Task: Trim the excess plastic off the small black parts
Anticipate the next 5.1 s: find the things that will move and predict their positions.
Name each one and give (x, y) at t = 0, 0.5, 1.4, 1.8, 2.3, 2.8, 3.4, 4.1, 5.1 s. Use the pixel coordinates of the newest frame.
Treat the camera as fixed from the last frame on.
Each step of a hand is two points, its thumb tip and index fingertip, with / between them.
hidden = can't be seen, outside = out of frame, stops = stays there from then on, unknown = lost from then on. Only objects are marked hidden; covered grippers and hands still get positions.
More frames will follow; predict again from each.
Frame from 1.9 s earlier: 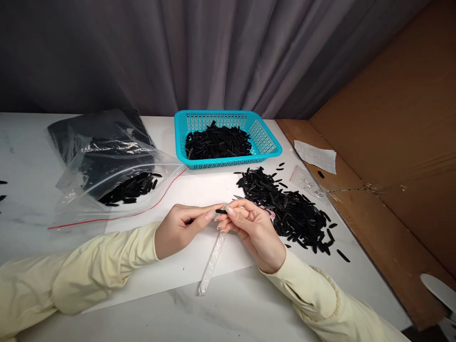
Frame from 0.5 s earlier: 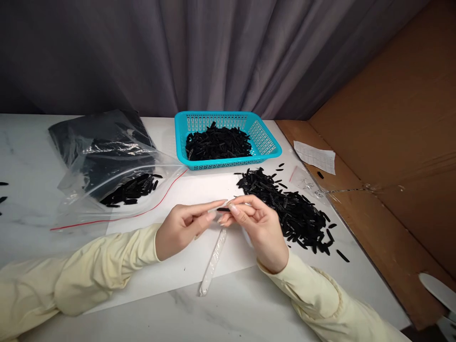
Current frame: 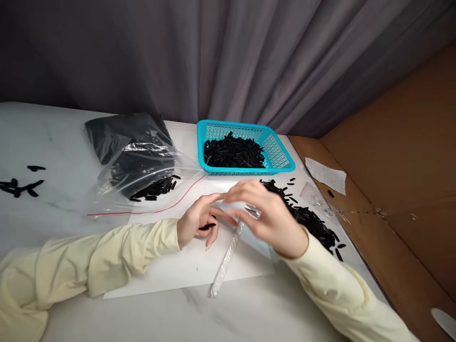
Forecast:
small black plastic part: hidden (226, 223) (240, 236) (241, 234) (241, 227) (241, 224) (241, 223) (241, 224) hidden
small black plastic part: hidden hidden hidden hidden (207, 229) (207, 228) (208, 229) (207, 229) (232, 228)
left hand: (218, 195)/(236, 200) (227, 210)/(239, 207) (237, 235)/(243, 221) (238, 236)/(241, 231) (232, 227)/(240, 221) (232, 226)/(242, 219) (233, 225)/(244, 218) (231, 227)/(243, 219) (220, 184)/(238, 198)
right hand: (228, 204)/(222, 200) (233, 221)/(229, 226) (244, 228)/(246, 225) (245, 229)/(249, 242) (247, 236)/(238, 230) (248, 226)/(242, 231) (249, 225)/(241, 233) (248, 224)/(239, 232) (218, 226)/(206, 218)

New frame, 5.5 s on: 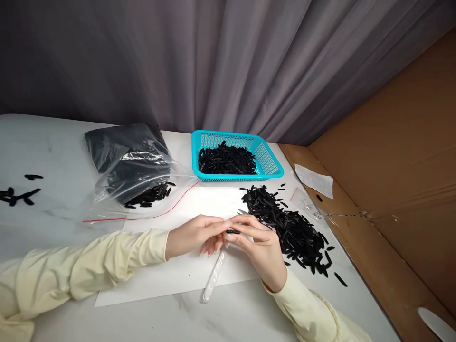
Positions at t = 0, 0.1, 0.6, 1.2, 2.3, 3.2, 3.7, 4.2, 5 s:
small black plastic part: (233, 231) (231, 231) (226, 226) (225, 229) (227, 229) (222, 230) (223, 231) stops
left hand: (234, 221)/(225, 242) (232, 222)/(221, 241) (226, 219)/(216, 238) (224, 219)/(213, 238) (223, 210)/(214, 230) (220, 229)/(218, 230) (217, 229)/(224, 220) stops
right hand: (227, 234)/(225, 226) (226, 234)/(224, 224) (233, 228)/(221, 238) (230, 235)/(225, 239) (235, 235)/(226, 239) (227, 233)/(221, 234) (229, 232)/(227, 233) stops

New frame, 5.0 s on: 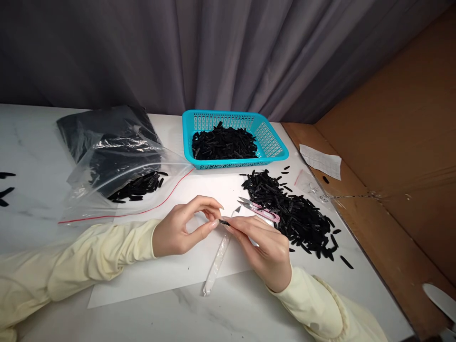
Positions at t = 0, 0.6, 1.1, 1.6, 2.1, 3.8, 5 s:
small black plastic part: (224, 222) (224, 226) (244, 162) hidden hidden hidden hidden
left hand: (214, 224)/(221, 209) (214, 225)/(222, 210) (196, 216)/(208, 211) unknown
right hand: (235, 228)/(224, 225) (234, 228)/(225, 225) (251, 169)/(246, 161) outside (38, 273)/(103, 260) unknown

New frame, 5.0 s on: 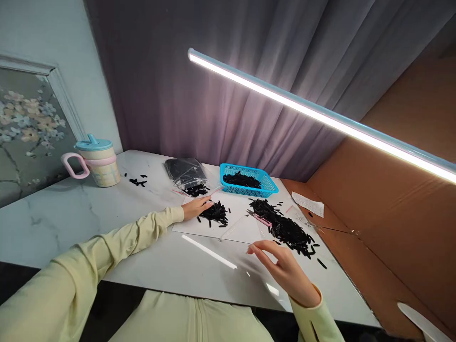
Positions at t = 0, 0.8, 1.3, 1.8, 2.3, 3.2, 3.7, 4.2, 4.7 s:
handful of black plastic parts: hidden (211, 191) (213, 197) (216, 203) (220, 210) (224, 200) (224, 195) stops
small black plastic part: hidden hidden hidden hidden (228, 205) (233, 199) (235, 197) (236, 191) (237, 192)
left hand: (212, 205)/(213, 200) (220, 189)/(220, 189) unknown
right hand: (256, 245)/(250, 253) (248, 242)/(242, 245) (246, 242)/(241, 246) (233, 210)/(233, 211) (228, 208)/(228, 217) (236, 197)/(235, 205) (238, 194)/(238, 201) (240, 187)/(239, 196) (239, 187)/(239, 199)

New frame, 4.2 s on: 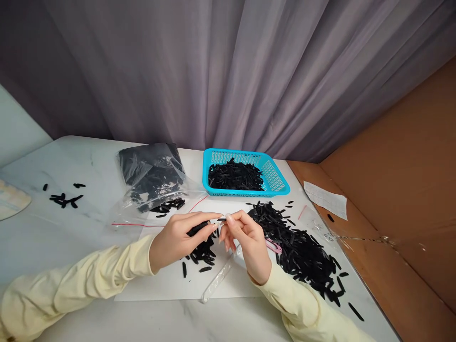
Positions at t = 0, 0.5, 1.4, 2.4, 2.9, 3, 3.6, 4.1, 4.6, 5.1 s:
handful of black plastic parts: (199, 228) (199, 230) (200, 230) (197, 231) (193, 232) (192, 233) (191, 232) (190, 234) (190, 233) (193, 230)
small black plastic part: (222, 219) (222, 225) (222, 230) (219, 223) (220, 224) (220, 224) (222, 224) (221, 225) (227, 225) hidden
left hand: (213, 224)/(223, 217) (213, 228)/(222, 225) (217, 232)/(224, 227) (212, 227)/(220, 220) (213, 229)/(219, 228) (212, 229)/(222, 228) (212, 227)/(221, 225) (210, 230)/(220, 225) (209, 228)/(220, 222) (212, 224)/(223, 220)
right hand: (227, 216)/(228, 229) (225, 216)/(227, 237) (220, 218)/(226, 218) (224, 216)/(228, 230) (226, 218)/(229, 234) (226, 218)/(229, 233) (228, 218)/(228, 237) (227, 219)/(228, 238) (235, 222)/(237, 236) (209, 250)/(213, 248)

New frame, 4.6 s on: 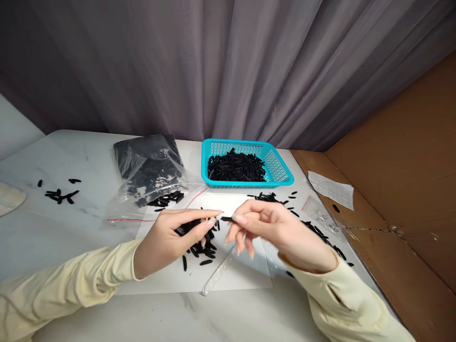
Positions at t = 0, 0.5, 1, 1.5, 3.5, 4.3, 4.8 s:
small black plastic part: hidden hidden hidden hidden hidden (212, 229) (227, 210)
left hand: (208, 222)/(220, 215) (211, 217)/(223, 213) (211, 216)/(223, 217) (209, 221)/(222, 219) (212, 218)/(222, 213) (208, 219)/(222, 209) (210, 213)/(221, 203)
right hand: (236, 215)/(238, 230) (208, 245)/(212, 242) (223, 218)/(223, 234) (228, 211)/(227, 237) (286, 214)/(301, 228) (213, 234)/(207, 237) (224, 214)/(223, 210)

